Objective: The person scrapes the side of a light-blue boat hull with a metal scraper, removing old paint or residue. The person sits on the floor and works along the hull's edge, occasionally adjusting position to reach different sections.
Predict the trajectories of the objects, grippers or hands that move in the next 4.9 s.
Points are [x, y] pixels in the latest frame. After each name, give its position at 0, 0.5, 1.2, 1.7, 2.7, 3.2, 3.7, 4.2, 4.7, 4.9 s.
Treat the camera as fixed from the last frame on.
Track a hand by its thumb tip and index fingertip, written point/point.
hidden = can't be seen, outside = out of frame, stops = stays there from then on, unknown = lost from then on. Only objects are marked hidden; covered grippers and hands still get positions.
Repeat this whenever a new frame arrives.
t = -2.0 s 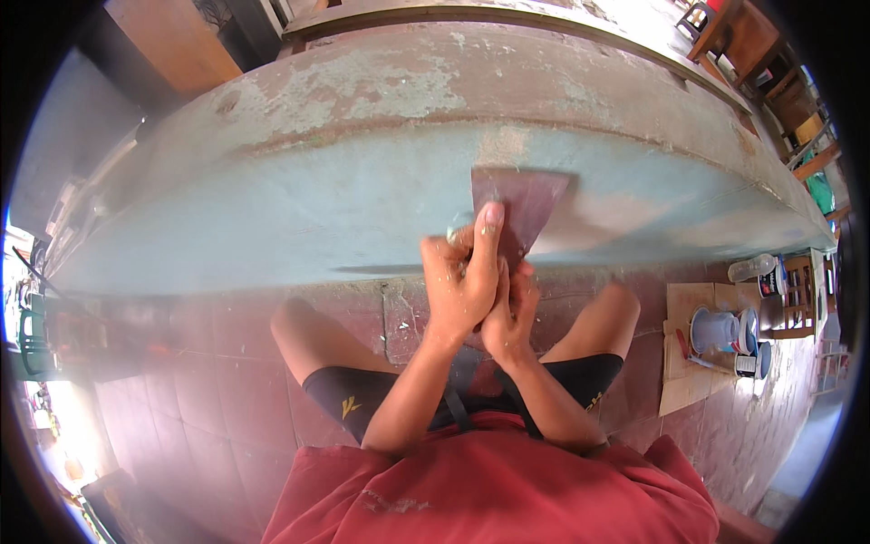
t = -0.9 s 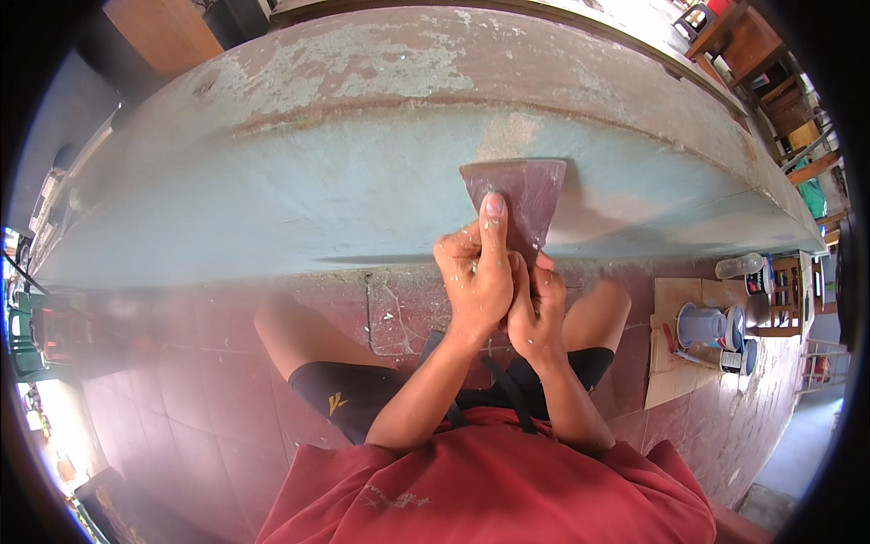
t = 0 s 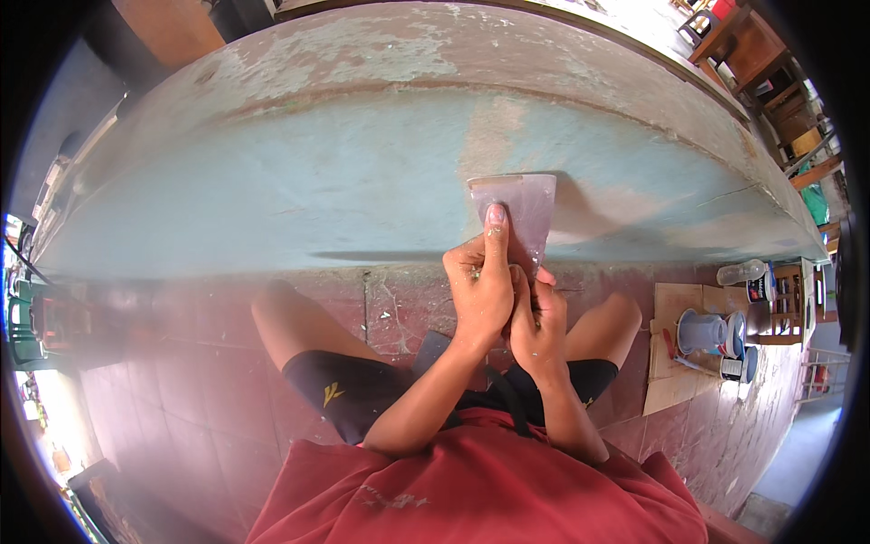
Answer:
wide metal paint scraper: [525, 233] [503, 231] [497, 223] [499, 246] [510, 229] [505, 236] [512, 229] [526, 194] [523, 217] [550, 188]
left hand: [495, 212]/[513, 271] [476, 209]/[478, 267] [475, 209]/[473, 258] [476, 227]/[475, 277] [481, 206]/[486, 262] [478, 214]/[483, 268] [478, 204]/[482, 263] [486, 172]/[491, 246] [496, 190]/[494, 249] [507, 168]/[502, 231]
right hand: [514, 278]/[504, 281] [484, 266]/[467, 276] [474, 257]/[461, 264] [481, 277]/[465, 289] [486, 264]/[475, 282] [486, 271]/[473, 275] [487, 270]/[473, 265] [487, 266]/[465, 262] [495, 262]/[475, 271] [502, 255]/[477, 264]

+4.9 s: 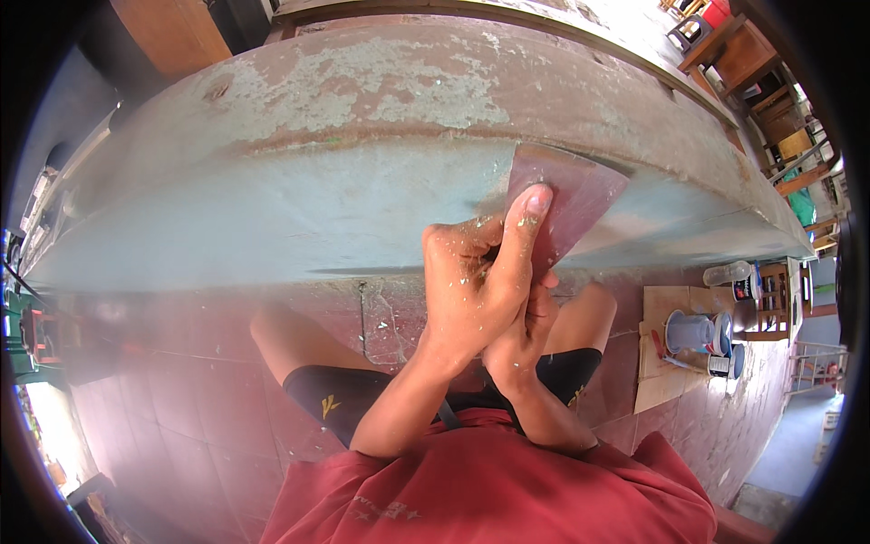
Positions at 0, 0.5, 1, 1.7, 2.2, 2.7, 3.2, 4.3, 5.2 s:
wide metal paint scraper: [561, 220] [545, 246] [566, 221] [545, 227] [539, 228] [541, 241] [594, 229] [600, 219] [577, 230]
left hand: [527, 205]/[517, 262] [522, 221]/[514, 283] [533, 202]/[526, 275] [516, 206]/[511, 283] [520, 202]/[510, 278] [524, 208]/[516, 282] [564, 199]/[600, 250] [554, 199]/[595, 238] [541, 199]/[548, 274]
right hand: [513, 281]/[489, 289] [512, 290]/[492, 297] [517, 290]/[493, 283] [500, 294]/[482, 303] [507, 281]/[476, 303] [511, 282]/[486, 282] [574, 276]/[559, 291] [599, 284]/[593, 287] [560, 293]/[551, 288]

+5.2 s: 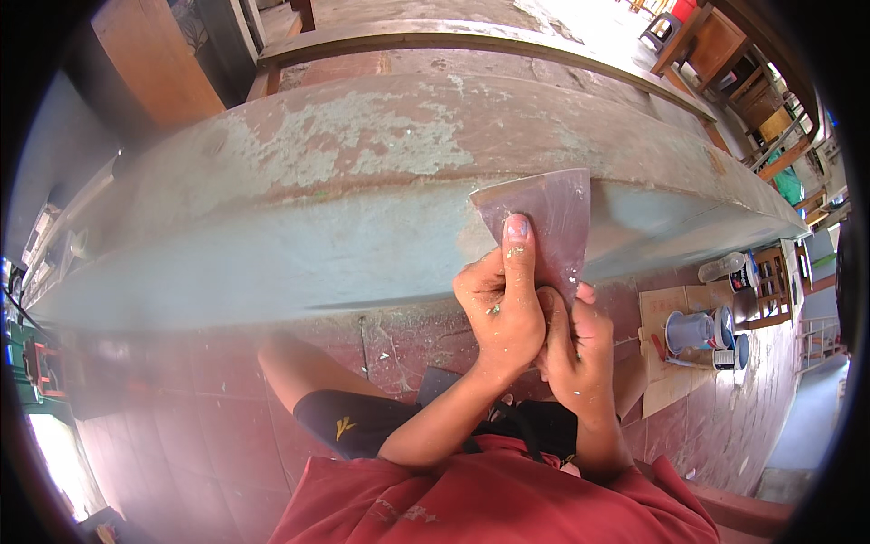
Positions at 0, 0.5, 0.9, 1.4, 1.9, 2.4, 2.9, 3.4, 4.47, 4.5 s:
wide metal paint scraper: [553, 248] [552, 247] [558, 251] [542, 240] [536, 250] [537, 258] [532, 287] [555, 272] [515, 282] [515, 283]
left hand: [514, 224]/[529, 291] [513, 220]/[522, 291] [522, 224]/[539, 295] [509, 212]/[514, 282] [509, 224]/[502, 287] [512, 237]/[499, 303] [517, 281]/[506, 287] [574, 276]/[587, 260] [481, 270]/[505, 307] [483, 269]/[504, 308]
right hand: [544, 308]/[536, 303] [541, 310]/[530, 313] [546, 313]/[529, 319] [521, 293]/[499, 311] [511, 299]/[489, 318] [509, 313]/[488, 335] [529, 333]/[495, 320] [543, 326]/[519, 310] [504, 316]/[482, 343] [503, 316]/[481, 342]

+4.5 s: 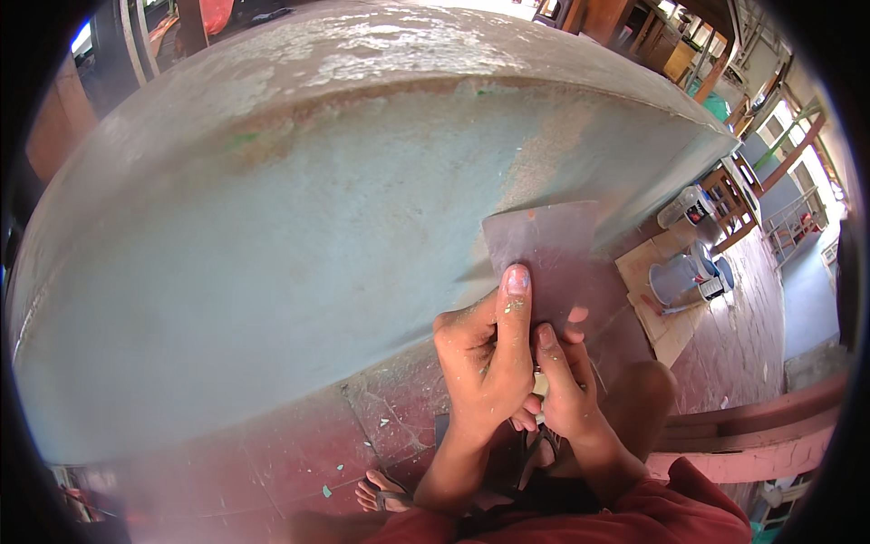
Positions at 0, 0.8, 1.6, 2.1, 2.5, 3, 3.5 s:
wide metal paint scraper: [551, 279] [541, 258] [549, 239] [549, 252] [551, 251] [551, 244] [581, 211]
left hand: [512, 273]/[548, 316] [512, 257]/[537, 299] [509, 241]/[528, 292] [520, 241]/[531, 297] [519, 236]/[528, 306] [522, 234]/[537, 292] [559, 189]/[575, 258]
right hand: [544, 328]/[526, 370] [532, 314]/[520, 354] [534, 300]/[523, 346] [536, 302]/[523, 350] [536, 304]/[525, 346] [534, 302]/[521, 343] [555, 275]/[535, 317]

